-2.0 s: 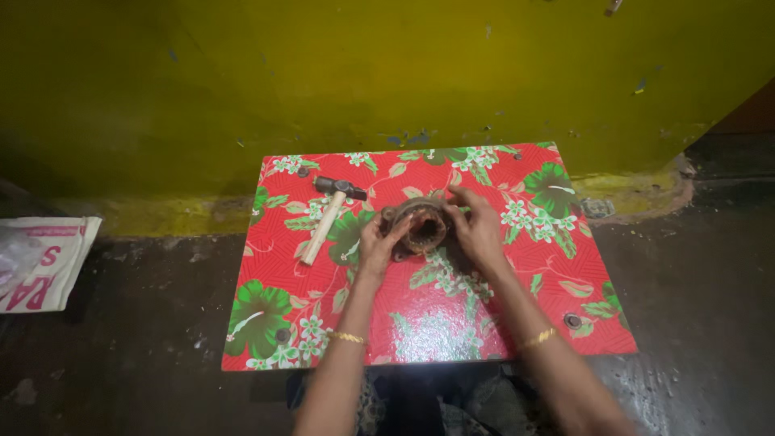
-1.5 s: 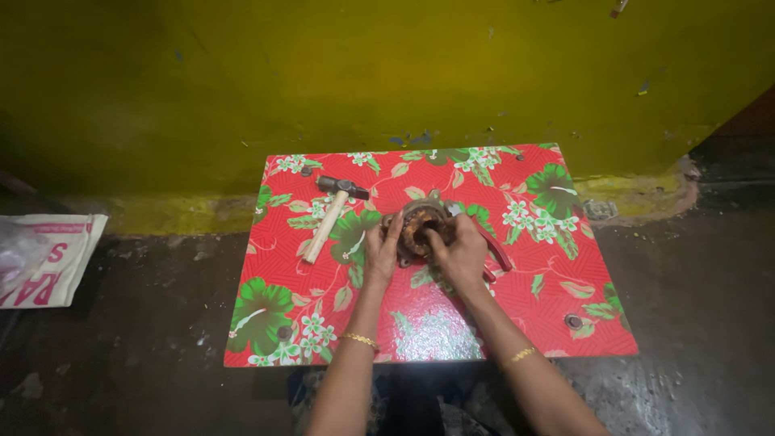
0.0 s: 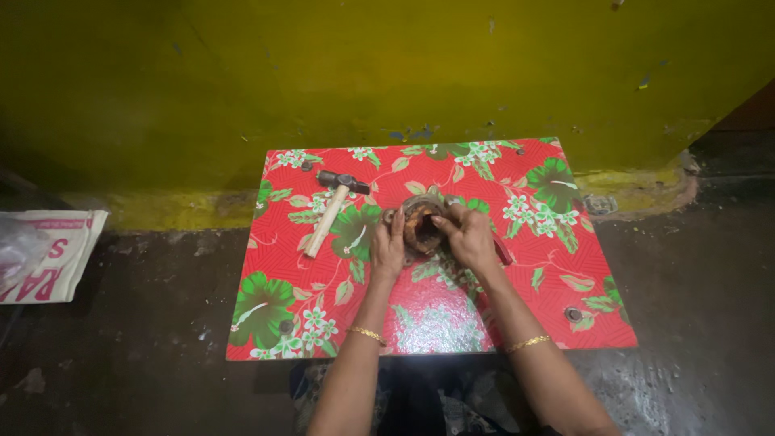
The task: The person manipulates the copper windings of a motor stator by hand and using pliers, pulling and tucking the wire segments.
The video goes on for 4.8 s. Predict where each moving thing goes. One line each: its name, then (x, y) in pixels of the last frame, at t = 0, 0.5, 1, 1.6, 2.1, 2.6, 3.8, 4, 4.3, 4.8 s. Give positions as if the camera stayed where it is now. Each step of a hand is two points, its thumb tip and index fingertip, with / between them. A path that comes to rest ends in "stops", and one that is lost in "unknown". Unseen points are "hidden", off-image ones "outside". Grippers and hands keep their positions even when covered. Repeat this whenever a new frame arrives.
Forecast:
motor stator with copper windings: (423, 225) (415, 217) (402, 210) (402, 204) (402, 205) (400, 206) (414, 215) (415, 216) (419, 214) (421, 219)
red-handled pliers: (495, 242) (461, 225) (461, 234) (452, 234) (451, 232) (450, 231) (460, 209) (477, 216) stops
left hand: (399, 211)/(400, 214) (386, 202)/(396, 215) (388, 195)/(388, 199) (397, 196)/(388, 204) (389, 190)/(388, 207) (373, 192)/(387, 197) (382, 193)/(396, 212) (383, 197)/(399, 188) (389, 197)/(395, 184) (400, 202)/(395, 182)
right hand: (436, 218)/(443, 214) (447, 250)/(473, 209) (464, 259)/(468, 239) (470, 265)/(461, 235) (468, 259)/(464, 232) (468, 259)/(461, 227) (459, 225)/(472, 204) (434, 219)/(448, 197) (432, 223)/(441, 212) (436, 226)/(446, 216)

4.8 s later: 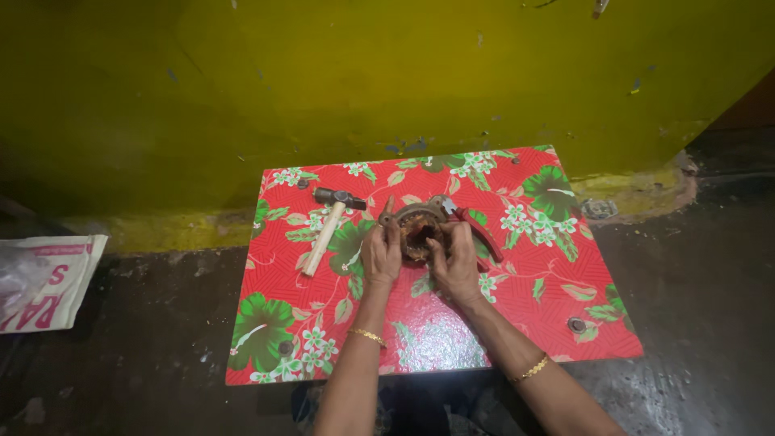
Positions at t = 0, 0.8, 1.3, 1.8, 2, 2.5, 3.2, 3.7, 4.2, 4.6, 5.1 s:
left hand: (395, 218)/(390, 197) (415, 238)/(408, 223) (380, 217)/(391, 210) (419, 244)/(401, 218) (419, 244)/(404, 222) (413, 248)/(411, 237) (414, 229)/(405, 231) (412, 237)/(404, 239) (409, 237)/(405, 227) (408, 234)/(404, 234) (411, 233)/(405, 236)

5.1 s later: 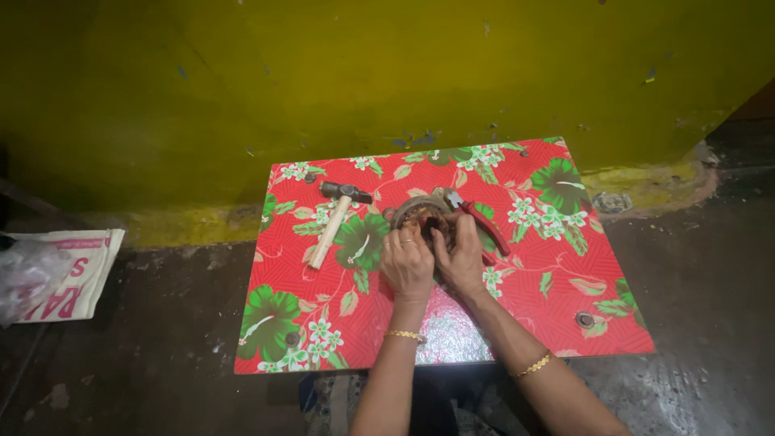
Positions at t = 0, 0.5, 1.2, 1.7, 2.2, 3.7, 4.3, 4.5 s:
left hand: (416, 227)/(411, 230) (425, 242)/(422, 235) (412, 226)/(409, 217) (416, 219)/(411, 211) (413, 216)/(404, 214) (405, 226)/(399, 204) stops
right hand: (435, 230)/(448, 219) (435, 228)/(447, 216) (435, 229)/(448, 220) (436, 231)/(448, 220) (435, 230)/(447, 220) (423, 237)/(432, 230) (418, 233)/(427, 232) (421, 237)/(426, 232)

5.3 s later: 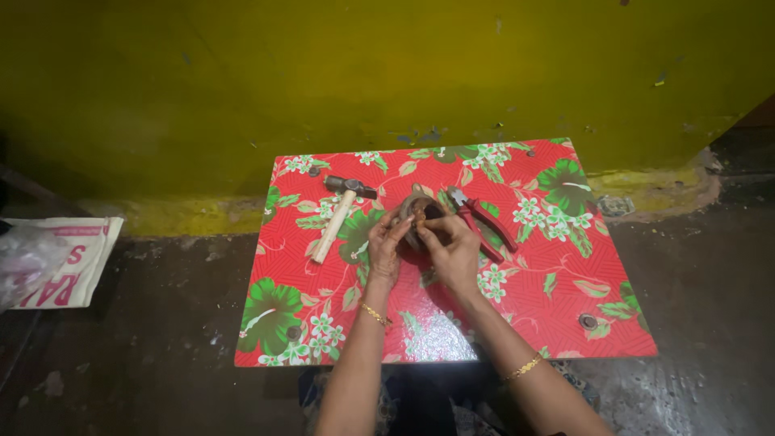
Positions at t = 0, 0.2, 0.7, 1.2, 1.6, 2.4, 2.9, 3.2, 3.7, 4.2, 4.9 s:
red-handled pliers: (481, 224) (481, 224) (481, 224) (481, 224) (481, 224) (481, 224) (481, 224) (481, 224) (481, 224) (464, 234) (461, 236)
left hand: (407, 223)/(404, 204) (406, 222)/(406, 206) (408, 223)/(405, 206) (409, 222)/(407, 207) (413, 223)/(408, 207) (394, 215)/(414, 208) (398, 213)/(406, 209) (400, 215)/(406, 207) (400, 213)/(406, 206) (381, 209)/(387, 203) (378, 205)/(388, 201)
right hand: (423, 230)/(427, 224) (423, 232)/(422, 231) (423, 233)/(421, 231) (422, 230)/(425, 233) (431, 227)/(428, 234) (427, 228)/(427, 233) (449, 229)/(459, 221) (441, 228)/(446, 219) (453, 225)/(457, 224) (470, 256)/(478, 237) (469, 272)/(472, 242)

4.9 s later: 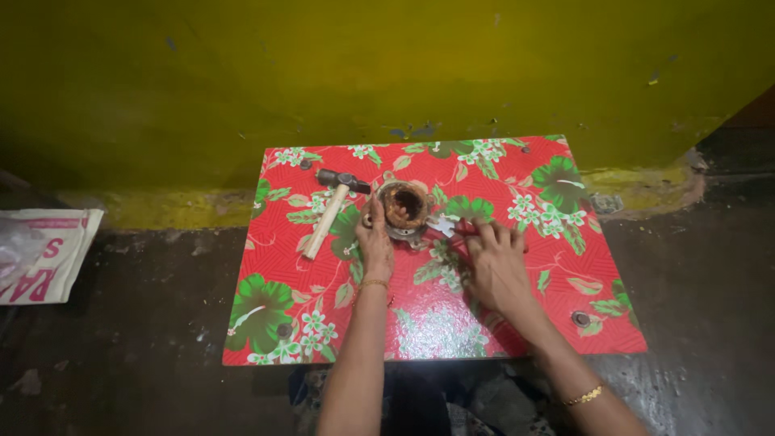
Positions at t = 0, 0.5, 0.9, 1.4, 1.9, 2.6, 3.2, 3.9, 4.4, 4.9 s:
red-handled pliers: (464, 231) (460, 231) (461, 235) (466, 258) (483, 240) (469, 246) (469, 248) (462, 235) (457, 238) (455, 237)
left hand: (374, 200)/(383, 195) (373, 200)/(383, 195) (374, 200)/(385, 196) (377, 194)/(387, 208) (380, 188)/(386, 211) (387, 187)/(390, 209) (386, 187)/(392, 207) (394, 187)/(389, 204) stops
right hand: (465, 268)/(469, 238) (479, 257)/(472, 234) (481, 256)/(476, 239) (477, 280)/(470, 275) (486, 272)/(471, 263) (477, 246)/(475, 234) (468, 272)/(480, 250) (485, 250)/(472, 226) stops

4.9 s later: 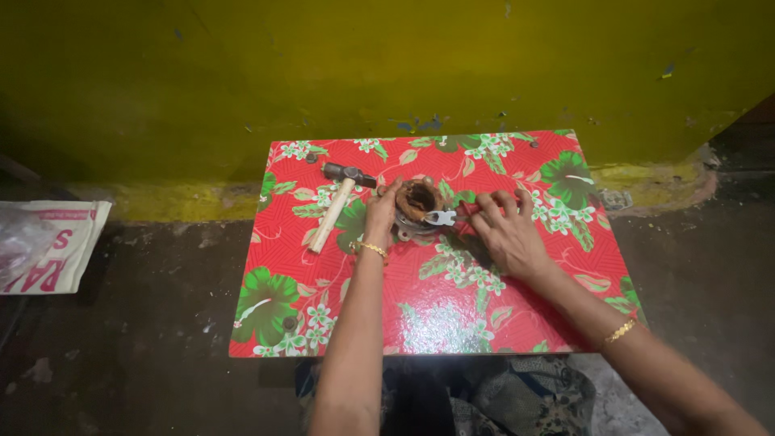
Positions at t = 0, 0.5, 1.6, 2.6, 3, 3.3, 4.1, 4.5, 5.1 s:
red-handled pliers: (464, 222) (463, 223) (469, 240) (465, 232) (464, 232) (462, 234) (465, 231) stops
right hand: (486, 237)/(476, 216) (486, 234)/(476, 216) (487, 276)/(476, 275) (491, 253)/(490, 228) (488, 253)/(490, 233) (487, 256)/(486, 235) (489, 251)/(490, 234) (484, 242)/(483, 213) (484, 247)/(486, 225)

